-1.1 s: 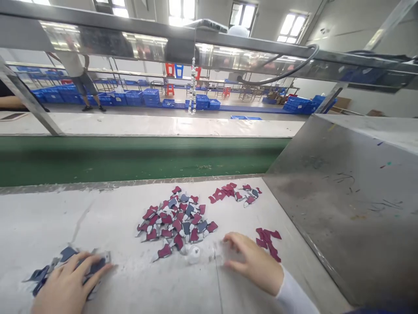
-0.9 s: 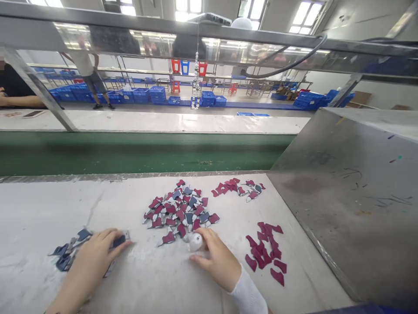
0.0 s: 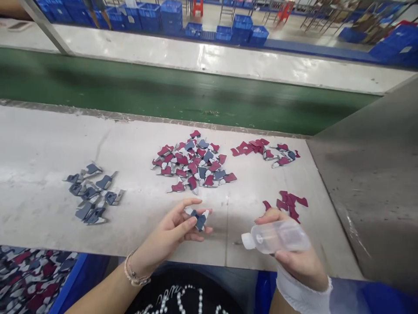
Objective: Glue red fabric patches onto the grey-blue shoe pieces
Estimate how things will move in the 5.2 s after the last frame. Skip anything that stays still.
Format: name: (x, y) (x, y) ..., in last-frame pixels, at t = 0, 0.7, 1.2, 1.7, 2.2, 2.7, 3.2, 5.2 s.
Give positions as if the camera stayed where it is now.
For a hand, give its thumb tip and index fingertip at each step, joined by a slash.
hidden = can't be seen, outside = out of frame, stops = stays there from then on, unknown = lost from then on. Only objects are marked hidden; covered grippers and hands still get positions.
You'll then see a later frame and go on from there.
clear plastic glue bottle: (278, 237) (243, 244) (243, 250) (240, 258) (241, 261) (246, 267) (247, 273) (263, 225)
grey-blue shoe piece: (199, 219) (201, 233) (201, 241) (200, 240) (202, 240) (203, 238) (202, 238) (192, 234)
left hand: (198, 220)/(201, 205) (206, 249)/(203, 228) (208, 255)/(205, 234) (206, 256)/(204, 235) (207, 255)/(205, 235) (203, 254)/(204, 233) (201, 251)/(202, 231) (204, 247)/(193, 226)
right hand: (274, 252)/(259, 227) (220, 256)/(222, 229) (212, 253)/(226, 239) (207, 252)/(220, 241) (207, 256)/(223, 248) (209, 261)/(225, 257) (211, 264)/(226, 262) (238, 230)/(246, 208)

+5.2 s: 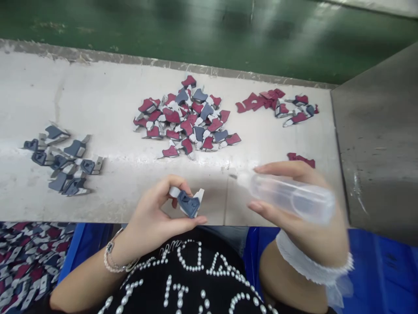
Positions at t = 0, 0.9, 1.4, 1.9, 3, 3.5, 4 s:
clear plastic glue bottle: (287, 195) (214, 168) stops
grey-blue shoe piece: (188, 202) hidden hidden (193, 199) (196, 197) (195, 204) (194, 215)
red fabric patch: hidden hidden hidden (258, 169) (201, 203) (199, 208) (199, 220)
right hand: (246, 199)/(258, 174) (226, 179)/(229, 152) (275, 164)/(271, 165) (256, 168)/(251, 168) (204, 196)/(208, 198) (203, 200)/(212, 202) (203, 206)/(201, 212)

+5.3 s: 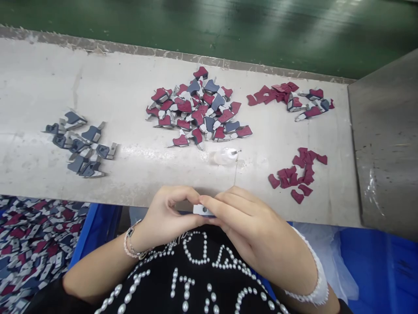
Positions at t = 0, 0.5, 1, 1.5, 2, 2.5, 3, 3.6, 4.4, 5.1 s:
clear plastic glue bottle: (224, 157) (224, 157) (224, 157) (246, 157) (307, 193) (284, 216) (266, 226) (264, 241) (275, 248) (280, 254)
grey-blue shoe piece: (201, 209) (199, 204) (189, 101) hidden hidden hidden hidden hidden hidden hidden
grey-blue shoe piece: (93, 133) (93, 133) (93, 133) (96, 135) (180, 163) (200, 192) (205, 205) (205, 204) (208, 204) (203, 203)
red fabric patch: (208, 217) (201, 158) (195, 106) hidden hidden hidden hidden hidden hidden hidden
left hand: (211, 216)/(202, 212) (209, 213)/(200, 212) (196, 97)/(187, 100) (102, 134)/(94, 126) (175, 158)/(184, 154) (217, 210)/(204, 189) (218, 227)/(208, 202) (217, 230)/(209, 202) (219, 228)/(209, 196) (216, 222)/(204, 198)
right hand: (219, 215)/(192, 200) (213, 211)/(194, 206) (228, 164)/(234, 143) (247, 156)/(241, 138) (317, 212)/(277, 185) (248, 232)/(252, 199) (223, 227)/(239, 207) (214, 231)/(239, 220) (221, 246)/(250, 230) (224, 246)/(248, 230)

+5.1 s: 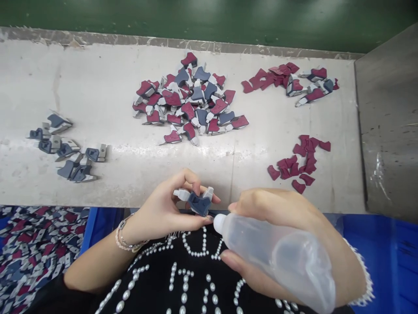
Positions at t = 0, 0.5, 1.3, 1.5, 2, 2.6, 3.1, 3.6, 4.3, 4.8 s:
clear plastic glue bottle: (276, 257) (285, 247) (295, 250) (301, 258) (300, 253) (305, 186) (221, 147) (225, 147) stops
grey-blue shoe piece: (197, 201) (200, 205) (202, 207) (203, 207) (205, 209) (190, 192) (178, 182) (188, 181) (206, 184) (206, 182)
red fabric patch: hidden hidden hidden hidden hidden hidden hidden (281, 167) (259, 206) (215, 190)
left hand: (211, 221)/(197, 198) (213, 224)/(200, 200) (216, 226)/(202, 201) (217, 229)/(202, 202) (220, 230)/(203, 203) (206, 210)/(191, 189) (189, 189)/(173, 178) (199, 188)/(185, 179) (213, 192)/(202, 181) (209, 186)/(203, 181)
right hand: (216, 249)/(241, 232) (222, 232)/(245, 222) (228, 236)/(261, 227) (224, 239)/(261, 230) (223, 233)/(257, 222) (313, 196)/(279, 174) (218, 158)/(219, 133) (275, 168)/(277, 162) (252, 202)/(249, 195) (221, 193)/(221, 190)

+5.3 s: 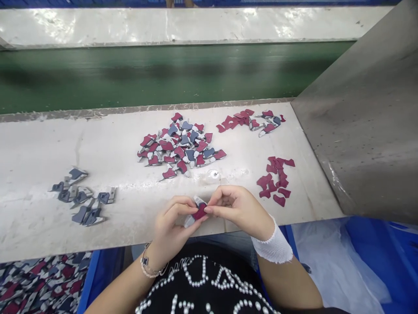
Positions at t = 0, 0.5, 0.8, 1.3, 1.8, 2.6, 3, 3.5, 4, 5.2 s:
clear plastic glue bottle: (211, 177) (211, 177) (211, 177) (211, 177) (211, 177) (211, 177) (211, 177) (211, 177) (211, 177) (234, 189)
grey-blue shoe piece: (197, 210) (191, 216) (188, 221) (187, 221) (185, 226) (187, 226) (190, 228) (189, 243) (181, 207) hidden
grey-blue shoe piece: (106, 197) (106, 197) (106, 197) (106, 197) (106, 197) (106, 197) (106, 197) (106, 197) (106, 197) (118, 181)
red fabric patch: (200, 211) (194, 218) (190, 222) (190, 223) (188, 229) (190, 234) (196, 235) (188, 223) (181, 212) hidden
left hand: (202, 217)/(197, 213) (197, 223)/(190, 219) (194, 228)/(186, 222) (191, 229)/(185, 223) (188, 235)/(184, 230) (193, 237)/(187, 236) (199, 234)/(196, 227) (201, 245)/(198, 244) (188, 213)/(186, 215) (127, 185)/(123, 181)
right hand: (202, 210)/(209, 209) (197, 219)/(194, 209) (197, 220)/(192, 212) (197, 227)/(188, 210) (200, 230)/(186, 214) (193, 223)/(189, 229) (200, 228)/(185, 222) (205, 238)/(186, 233) (205, 218)/(198, 200) (241, 211)/(228, 184)

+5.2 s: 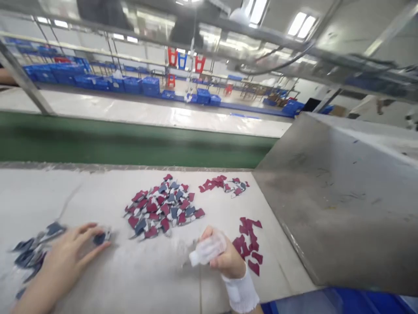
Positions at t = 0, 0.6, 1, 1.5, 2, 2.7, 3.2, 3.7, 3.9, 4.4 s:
clear plastic glue bottle: (209, 249) (214, 292) (205, 301) (197, 304) (197, 313) (197, 313) outside (206, 313) (205, 305) (204, 299)
grey-blue shoe piece: (102, 237) (173, 294) (172, 300) (172, 306) (172, 311) (173, 311) (173, 308) (172, 301) stops
left hand: (108, 243)/(104, 238) (180, 309)/(171, 287) outside/(170, 294) outside/(171, 298) outside/(171, 301) outside/(170, 301) outside/(170, 297) (172, 311)/(170, 293) stops
right hand: (211, 270)/(205, 245) outside/(208, 278) outside/(191, 282) outside/(182, 288) outside/(180, 303) outside/(180, 306) outside outside/(193, 310) outside/(192, 304) (181, 313)/(190, 295)

